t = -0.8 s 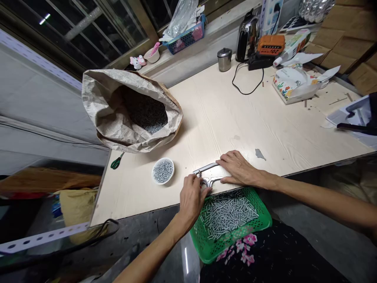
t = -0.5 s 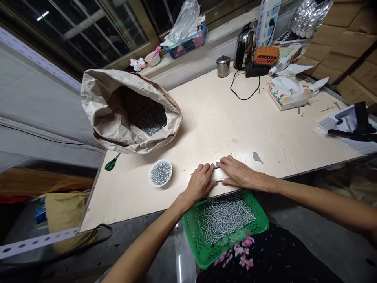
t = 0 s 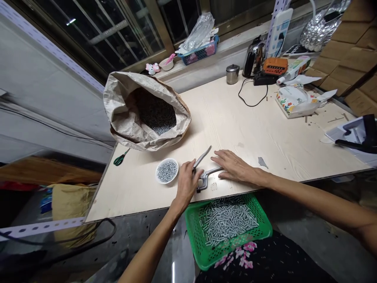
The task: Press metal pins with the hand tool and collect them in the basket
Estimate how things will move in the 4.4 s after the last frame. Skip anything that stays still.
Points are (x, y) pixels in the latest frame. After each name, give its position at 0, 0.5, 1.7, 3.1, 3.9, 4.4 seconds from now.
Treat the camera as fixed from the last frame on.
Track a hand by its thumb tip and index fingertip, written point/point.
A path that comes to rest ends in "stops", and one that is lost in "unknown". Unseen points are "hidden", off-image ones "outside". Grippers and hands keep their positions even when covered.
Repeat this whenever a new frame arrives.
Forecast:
silver metal hand press pliers: (204, 173) (202, 175) (199, 179) (201, 179) (203, 181) (208, 175)
left hand: (201, 169)/(198, 162) (198, 184)/(195, 189) (169, 169)/(172, 170) (201, 187)/(199, 192) (205, 190)/(198, 197) (211, 182)/(206, 168)
right hand: (218, 174)/(212, 162) (214, 171)/(212, 172) (210, 170)/(207, 171) (215, 175)/(214, 177) (216, 181)/(205, 160) (217, 178)/(213, 166)

